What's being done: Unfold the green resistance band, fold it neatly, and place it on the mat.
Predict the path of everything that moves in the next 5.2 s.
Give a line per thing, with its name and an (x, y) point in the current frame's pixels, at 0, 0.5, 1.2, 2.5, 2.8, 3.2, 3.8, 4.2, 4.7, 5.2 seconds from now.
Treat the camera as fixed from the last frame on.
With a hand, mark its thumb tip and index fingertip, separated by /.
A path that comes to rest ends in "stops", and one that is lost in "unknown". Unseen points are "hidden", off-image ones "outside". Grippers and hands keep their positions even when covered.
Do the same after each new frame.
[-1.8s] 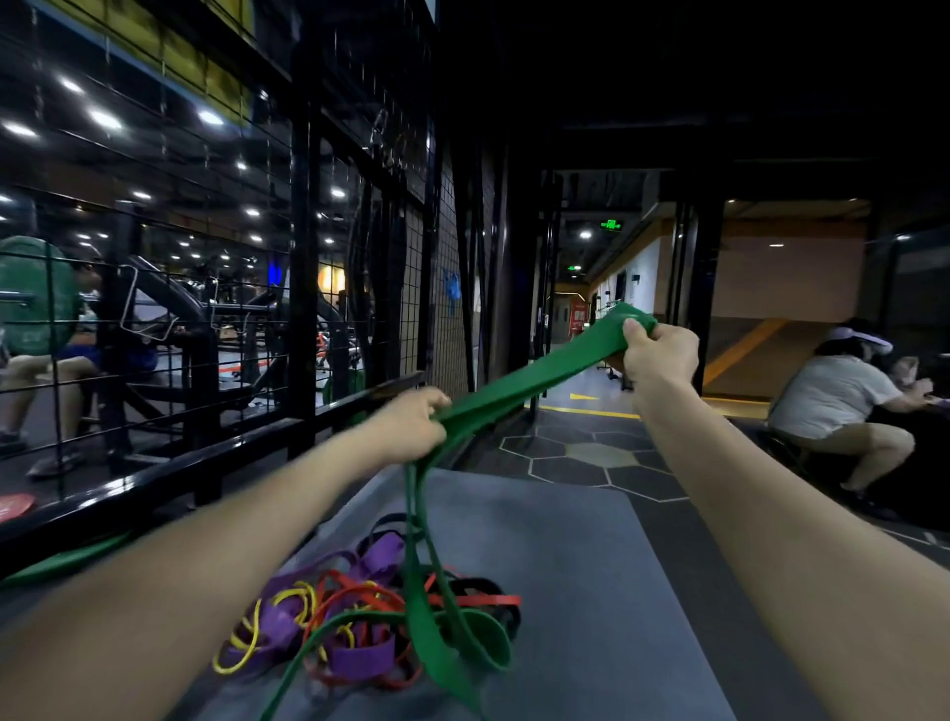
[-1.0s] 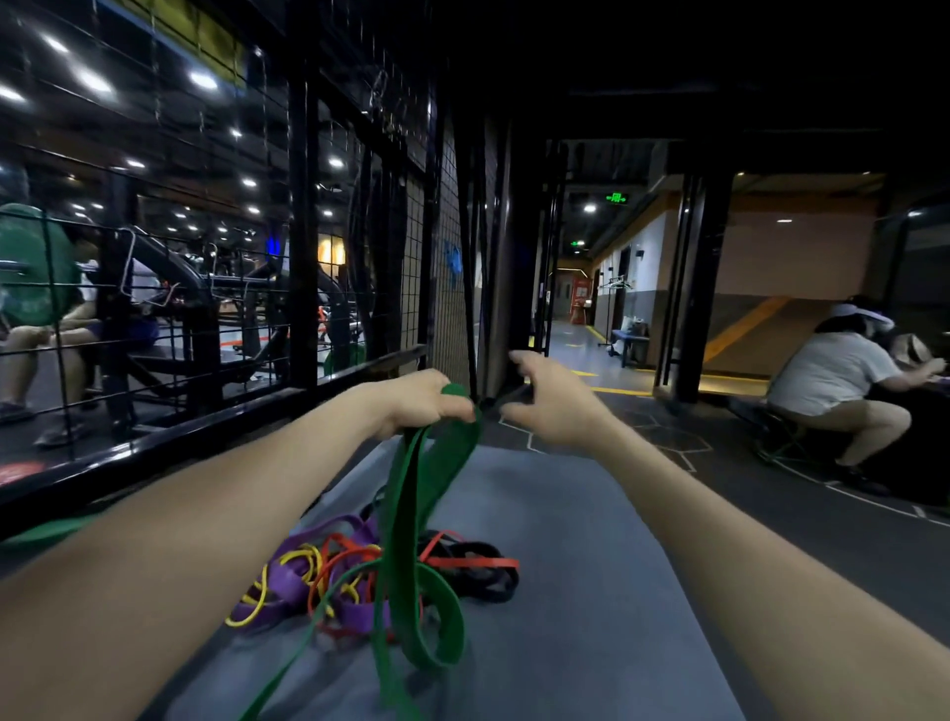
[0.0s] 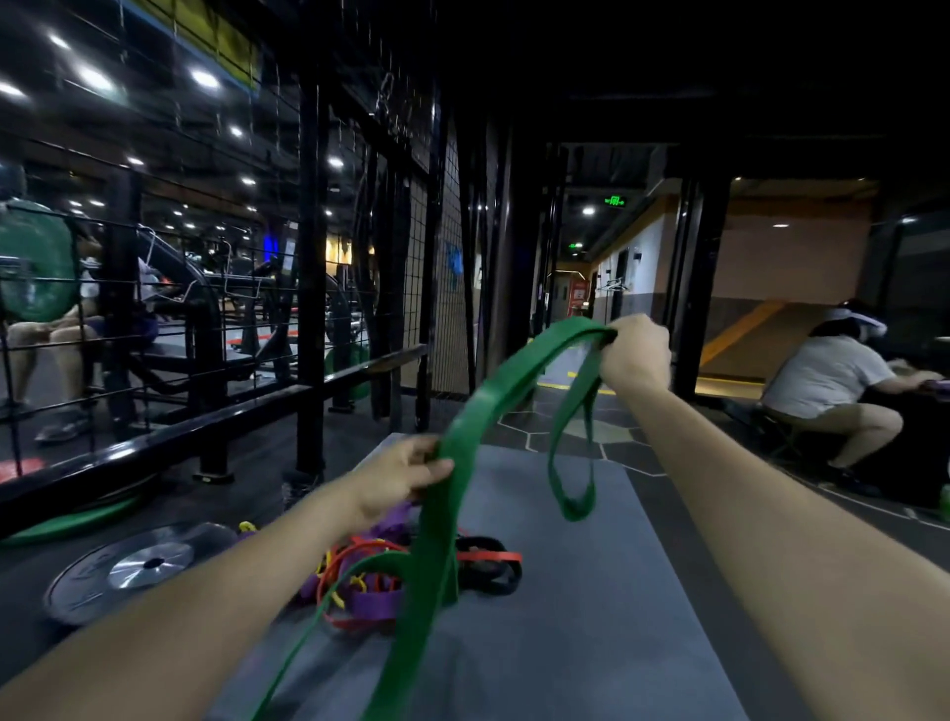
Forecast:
green resistance band: (463, 439) (507, 408) (474, 414) (498, 463) (484, 412) (393, 439) (525, 621) (473, 664) (452, 673) (464, 650)
left hand: (451, 467)/(465, 452) (460, 332)/(476, 327) (492, 391)/(478, 357) (519, 352)/(525, 354) (519, 438)/(487, 395) (419, 388)/(421, 365) (509, 647)/(505, 605) (430, 610)/(443, 600) (334, 686)/(296, 654) (365, 583)/(373, 586)
right hand: (627, 348)/(604, 352) (543, 425)/(548, 385) (556, 309)/(533, 297) (563, 324)/(531, 322) (528, 301)/(505, 303) (534, 323)/(515, 321) (659, 614)/(644, 600) (610, 621)/(598, 585) (626, 644)/(600, 604) (638, 650)/(607, 622)

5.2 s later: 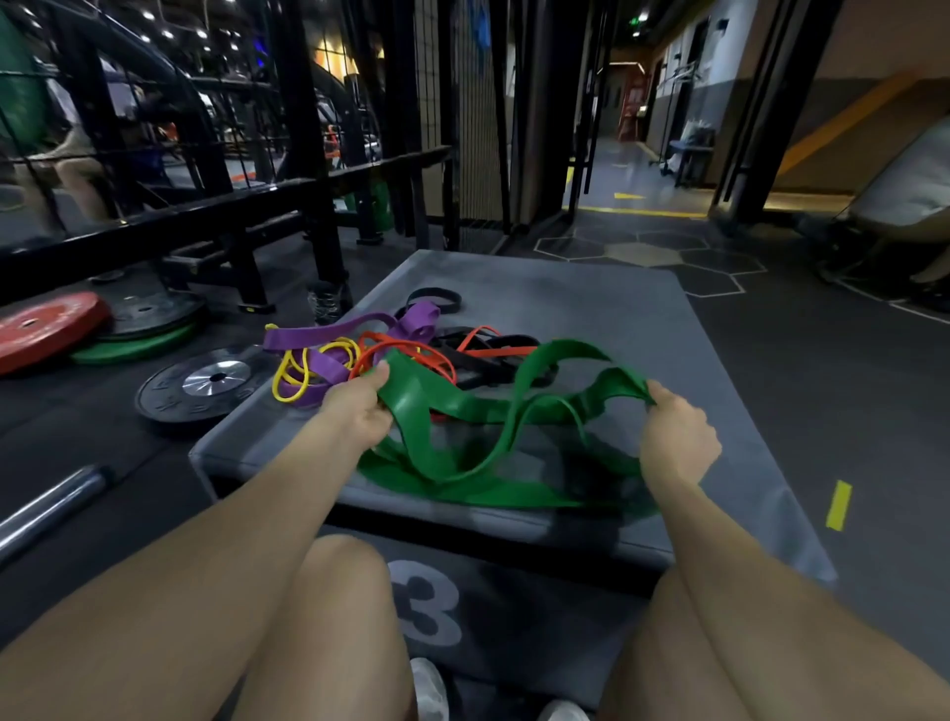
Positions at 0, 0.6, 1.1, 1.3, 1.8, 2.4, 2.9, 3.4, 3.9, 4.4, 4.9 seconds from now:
green resistance band: (497, 424) (520, 411) (468, 295) (443, 238) (554, 120) (525, 182) (544, 197) (584, 199) (553, 250) (499, 245) (495, 245)
left hand: (392, 365)/(400, 368) (390, 342)/(360, 331) (543, 176)/(537, 136) (500, 54)/(507, 23) outside outside outside outside outside outside/(542, 13) outside/(476, 6)
right hand: (684, 424)/(651, 401) (688, 357)/(666, 340) (580, 108)/(552, 79) outside outside (587, 74)/(578, 71) (556, 15)/(567, 28) (558, 104)/(568, 110) (578, 191)/(574, 192) (514, 251)/(536, 263) (507, 258)/(503, 255)

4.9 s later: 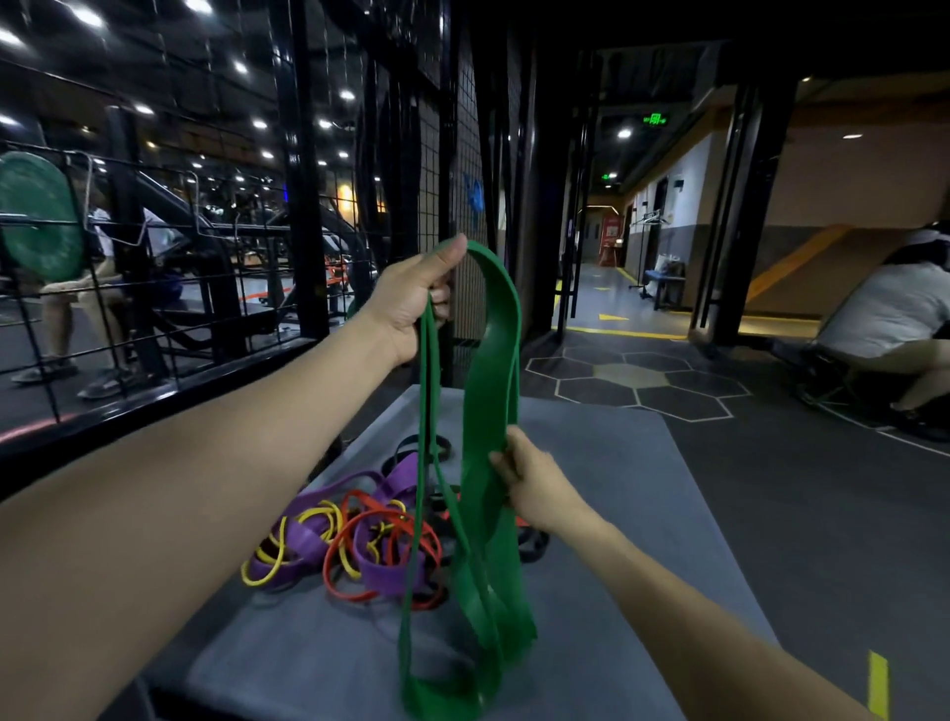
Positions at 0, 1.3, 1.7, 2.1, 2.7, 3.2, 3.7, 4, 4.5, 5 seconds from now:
green resistance band: (478, 453) (555, 378) (539, 396) (586, 379) (559, 394) (584, 381) (592, 365) (532, 381) (552, 475) (540, 473)
left hand: (467, 240)/(461, 270) (518, 226)/(520, 234) (594, 333)/(556, 284) (617, 408)/(596, 371) (607, 375)/(600, 354) (565, 426)/(567, 401) (492, 393)/(506, 375) (472, 401)/(485, 367) (491, 483)/(499, 448) (462, 496)/(477, 447)
right hand: (491, 454)/(487, 449) (539, 230)/(529, 198) (569, 171)/(552, 149) (714, 193)/(690, 165) (711, 358)/(686, 348) (797, 281)/(794, 282) (741, 368)/(750, 365) (668, 420)/(670, 417) (685, 500)/(686, 491) (678, 497)/(662, 477)

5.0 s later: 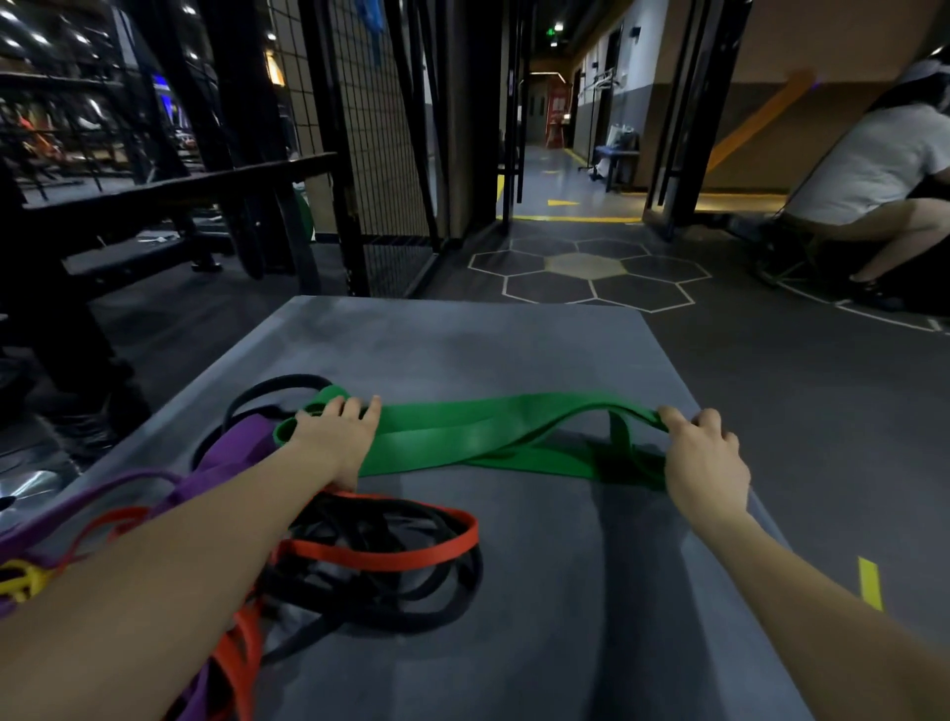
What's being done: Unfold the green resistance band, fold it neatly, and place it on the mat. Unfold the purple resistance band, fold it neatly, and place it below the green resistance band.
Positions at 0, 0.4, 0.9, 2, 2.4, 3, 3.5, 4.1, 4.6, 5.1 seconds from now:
green resistance band: (475, 428) (466, 409) (488, 441) (496, 443) (462, 439) (459, 440) (464, 447) (513, 451) (494, 453) (517, 458)
left hand: (348, 479)/(372, 393) (343, 398)/(344, 357) (365, 426)/(349, 367) (324, 425)/(323, 387) (326, 424)/(321, 388) (325, 443)/(345, 380) (321, 456)/(343, 406) (431, 462)/(452, 416) (416, 441)/(434, 399) (163, 605)/(183, 547)
right hand: (699, 450)/(669, 415) (707, 437)/(682, 404) (706, 456)/(688, 429) (691, 457)/(687, 387) (451, 461)/(465, 403) (455, 461)/(462, 410) (455, 461)/(476, 421) (555, 471)/(579, 424) (529, 449)/(539, 412) (339, 576)/(369, 510)

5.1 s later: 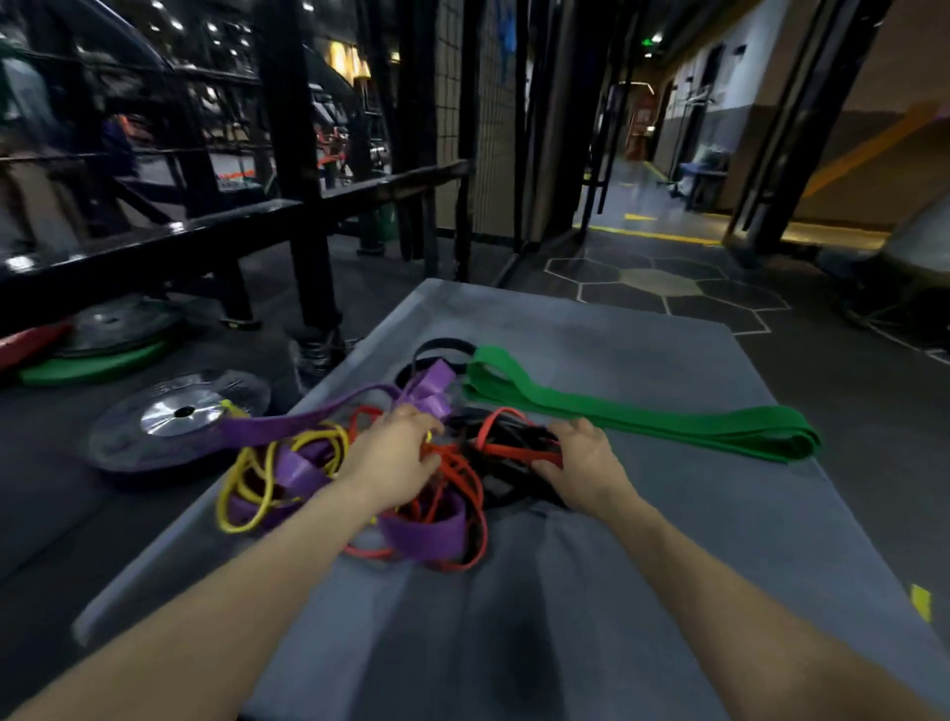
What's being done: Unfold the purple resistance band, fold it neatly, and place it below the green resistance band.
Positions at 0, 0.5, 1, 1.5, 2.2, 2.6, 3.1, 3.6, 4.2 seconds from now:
purple resistance band: (349, 439) (363, 439) (378, 444) (419, 421) (385, 499) (391, 505) (391, 505) (400, 513) (378, 512)
red resistance band: (445, 483) (434, 467) (389, 484) (435, 508) (417, 526) (418, 484) (425, 492) (408, 515) (427, 624)
left hand: (439, 453)/(442, 425) (438, 534)/(406, 555) (418, 550)/(418, 532) (397, 497)/(372, 465) (345, 530)/(317, 502) (337, 520)/(325, 494) (352, 525)/(356, 534) (356, 574)/(351, 577) (417, 704)/(460, 569)
right hand: (535, 461)/(547, 427) (488, 523)/(493, 512) (401, 545)/(386, 485) (487, 438)/(498, 434) (433, 477)/(446, 452) (456, 418)/(454, 416) (481, 462)/(480, 465) (463, 561)/(464, 531) (473, 656)/(446, 627)

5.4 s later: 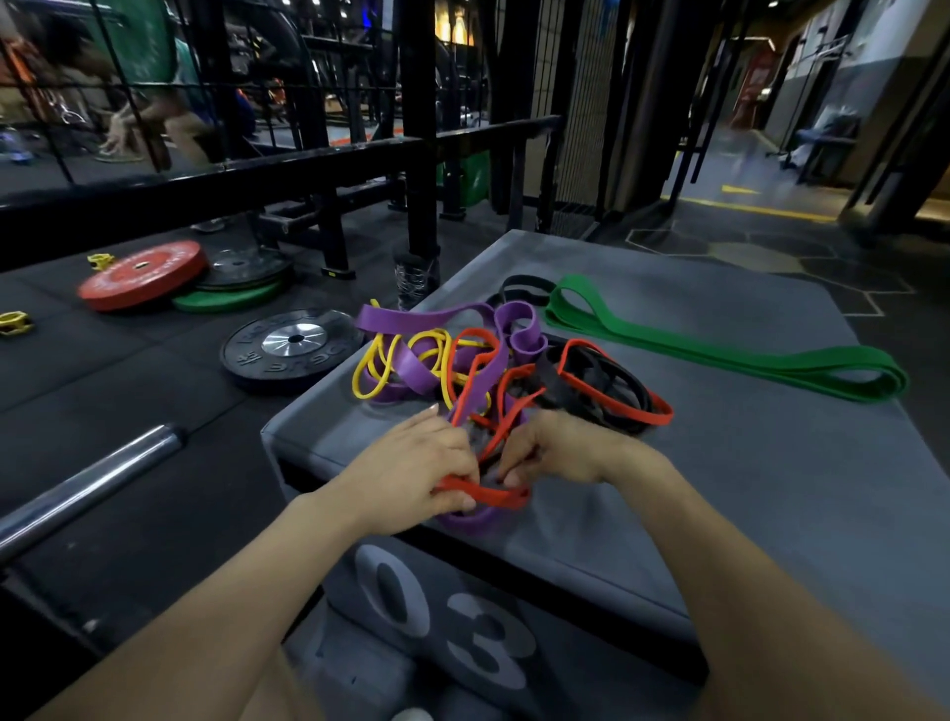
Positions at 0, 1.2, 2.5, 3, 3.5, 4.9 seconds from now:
purple resistance band: (475, 379) (511, 352) (543, 264) (594, 249) (558, 210) (641, 416)
red resistance band: (482, 468) (500, 431) (481, 375) (508, 362) (555, 390) (555, 390)
yellow resistance band: (404, 364) (404, 364) (404, 364) (404, 364) (404, 364) (498, 382)
left hand: (483, 500)/(474, 485) (517, 436)/(467, 384) (574, 151)/(591, 138) (521, 307)/(517, 286) (582, 87)/(585, 73) (546, 397)/(557, 374)
right hand: (506, 481)/(491, 473) (631, 372)/(635, 368) (568, 211)/(578, 203) (662, 183)/(666, 180) (679, 233)/(711, 205) (811, 425)/(820, 411)

